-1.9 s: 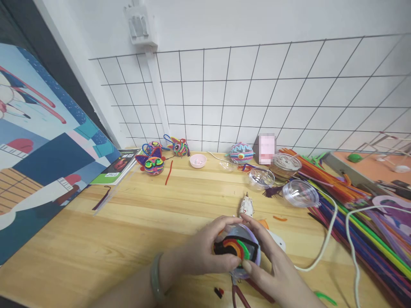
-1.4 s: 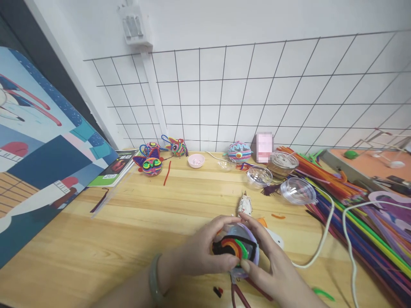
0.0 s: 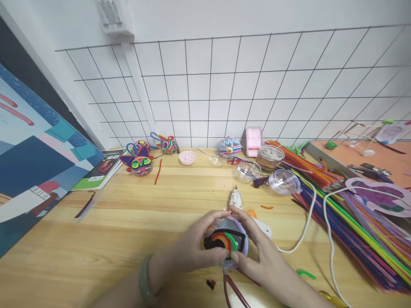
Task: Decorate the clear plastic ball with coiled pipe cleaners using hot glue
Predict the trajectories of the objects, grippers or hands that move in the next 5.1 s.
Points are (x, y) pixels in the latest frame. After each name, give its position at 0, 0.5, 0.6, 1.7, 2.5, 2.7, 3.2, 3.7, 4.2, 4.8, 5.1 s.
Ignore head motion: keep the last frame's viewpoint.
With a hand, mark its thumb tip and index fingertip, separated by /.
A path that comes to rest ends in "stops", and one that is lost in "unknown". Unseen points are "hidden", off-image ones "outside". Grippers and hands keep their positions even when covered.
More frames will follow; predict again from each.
clear plastic ball with pipe cleaner coils: (227, 241) (227, 241) (227, 241) (224, 218) (208, 201) (195, 192) (193, 190) (203, 201) (214, 214) (217, 218) (218, 222)
short orange pipe cleaner piece: (267, 207) (267, 207) (267, 207) (267, 207) (267, 207) (267, 207) (267, 207) (264, 201) (237, 226) (239, 223) (235, 227)
left hand: (230, 257)/(233, 216) (229, 256)/(232, 216) (229, 255)/(232, 217) (212, 216)/(215, 197) (209, 213)/(196, 187) (198, 199)/(185, 178) (194, 193)/(189, 180) (207, 210)/(195, 183) (219, 234)/(209, 193) (216, 220)/(212, 197) (225, 235)/(217, 204)
right hand: (233, 251)/(230, 209) (233, 250)/(230, 209) (232, 248)/(230, 209) (241, 223)/(239, 204) (266, 206)/(267, 194) (278, 199)/(279, 187) (269, 205)/(270, 208) (263, 199)/(262, 204) (243, 230)/(238, 229) (250, 227)/(241, 226) (250, 229)/(238, 228)

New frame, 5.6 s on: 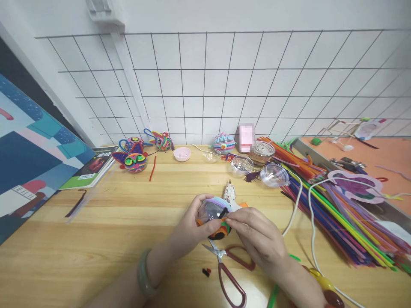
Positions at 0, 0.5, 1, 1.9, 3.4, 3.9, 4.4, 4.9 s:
clear plastic ball with pipe cleaner coils: (215, 217) (212, 215) (212, 214) (214, 219) (217, 222) (214, 220) (211, 216) (202, 201)
short orange pipe cleaner piece: (223, 220) (221, 215) (219, 214) (221, 221) (222, 224) (220, 219) (221, 220) (249, 195)
left hand: (220, 221)/(215, 201) (214, 213)/(210, 198) (212, 211)/(209, 198) (218, 220)/(212, 202) (217, 225)/(216, 203) (216, 221)/(213, 202) (218, 222)/(210, 199) (201, 198)/(197, 186)
right hand: (237, 229)/(225, 223) (237, 223)/(225, 217) (234, 227)/(222, 219) (225, 229)/(222, 223) (226, 229)/(229, 216) (230, 231)/(216, 220) (231, 227)/(222, 220) (256, 195)/(252, 197)

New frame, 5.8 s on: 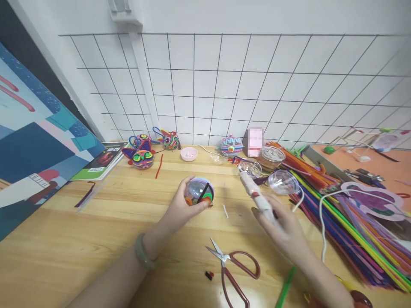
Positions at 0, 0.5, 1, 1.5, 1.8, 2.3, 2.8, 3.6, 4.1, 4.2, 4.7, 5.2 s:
clear plastic ball with pipe cleaner coils: (199, 192) (196, 191) (197, 191) (198, 191) (198, 191) (198, 191) (198, 191) (197, 191) (195, 188) (189, 184) (186, 184) (198, 191)
white hot glue gun: (259, 198) (245, 215) (246, 213) (245, 212) (246, 212) (246, 213) (247, 210) (250, 208) (257, 202) (255, 199) (229, 222) (228, 230)
left hand: (209, 201)/(196, 178) (206, 199)/(193, 175) (207, 200)/(195, 176) (208, 201)/(195, 176) (208, 201)/(195, 176) (207, 201)/(195, 176) (208, 200)/(195, 177) (207, 199)/(194, 177) (204, 195)/(190, 176) (199, 188)/(182, 173) (195, 186)/(179, 172) (208, 197)/(191, 177)
right hand: (255, 210)/(250, 200) (246, 233)/(238, 226) (245, 230)/(238, 228) (245, 229)/(238, 227) (245, 229)/(238, 229) (245, 229)/(238, 229) (245, 227)/(239, 230) (245, 226)/(239, 227) (250, 217)/(244, 215) (249, 213)/(244, 214) (243, 217)/(241, 216) (254, 201)/(255, 204)

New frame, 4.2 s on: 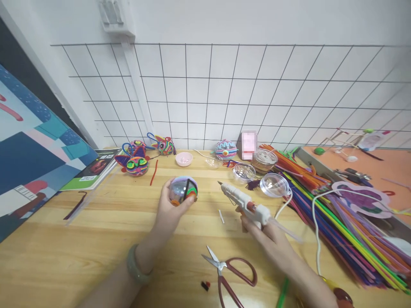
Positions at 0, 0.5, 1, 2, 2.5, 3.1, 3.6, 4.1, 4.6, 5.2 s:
clear plastic ball with pipe cleaner coils: (183, 191) (181, 191) (192, 197) (211, 219) (212, 219) (210, 222) (211, 221) stops
short orange pipe cleaner piece: (254, 206) (254, 206) (248, 205) (223, 221) (224, 222) (218, 224) (222, 221) (222, 220) (220, 217) (219, 217)
white hot glue gun: (245, 205) (223, 230) (222, 235) stops
left hand: (193, 194)/(177, 179) (190, 193)/(173, 178) (202, 204)/(185, 183) (222, 233)/(211, 199) (224, 236)/(213, 202) (217, 225)/(212, 203) (215, 223)/(210, 203) (215, 222)/(209, 202) (213, 218)/(206, 201) (213, 218)/(207, 200)
right hand: (244, 218)/(239, 219) (239, 222)/(236, 221) (250, 205)/(251, 208) (238, 231)/(222, 222) (233, 236)/(221, 221) (228, 238)/(215, 224) (233, 226)/(234, 207) (233, 228)/(234, 208) (232, 232)/(231, 213) (233, 232)/(235, 209)

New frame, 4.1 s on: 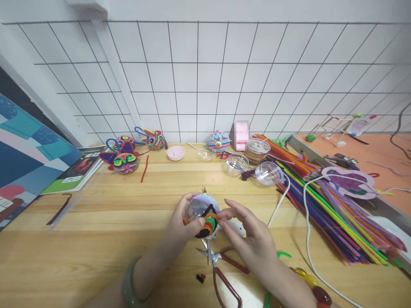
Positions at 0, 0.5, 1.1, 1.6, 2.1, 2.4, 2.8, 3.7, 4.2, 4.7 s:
short orange pipe cleaner piece: (212, 216) (209, 214) (208, 214) (208, 213) (205, 211) (205, 211) (204, 211) (209, 217) hidden hidden
left hand: (207, 216)/(201, 196) (205, 213)/(198, 195) (205, 213)/(198, 194) (203, 212)/(197, 194) (201, 211)/(190, 191) (201, 211)/(192, 192) (200, 210)/(192, 192) (207, 218)/(196, 194) (212, 229)/(202, 200) (211, 226)/(205, 198)
right hand: (225, 221)/(226, 202) (224, 226)/(222, 207) (225, 226)/(226, 203) (225, 227)/(223, 205) (223, 232)/(221, 206) (221, 234)/(219, 208) (221, 234)/(213, 211) (225, 226)/(225, 205) (219, 223)/(225, 194) (221, 221)/(227, 193)

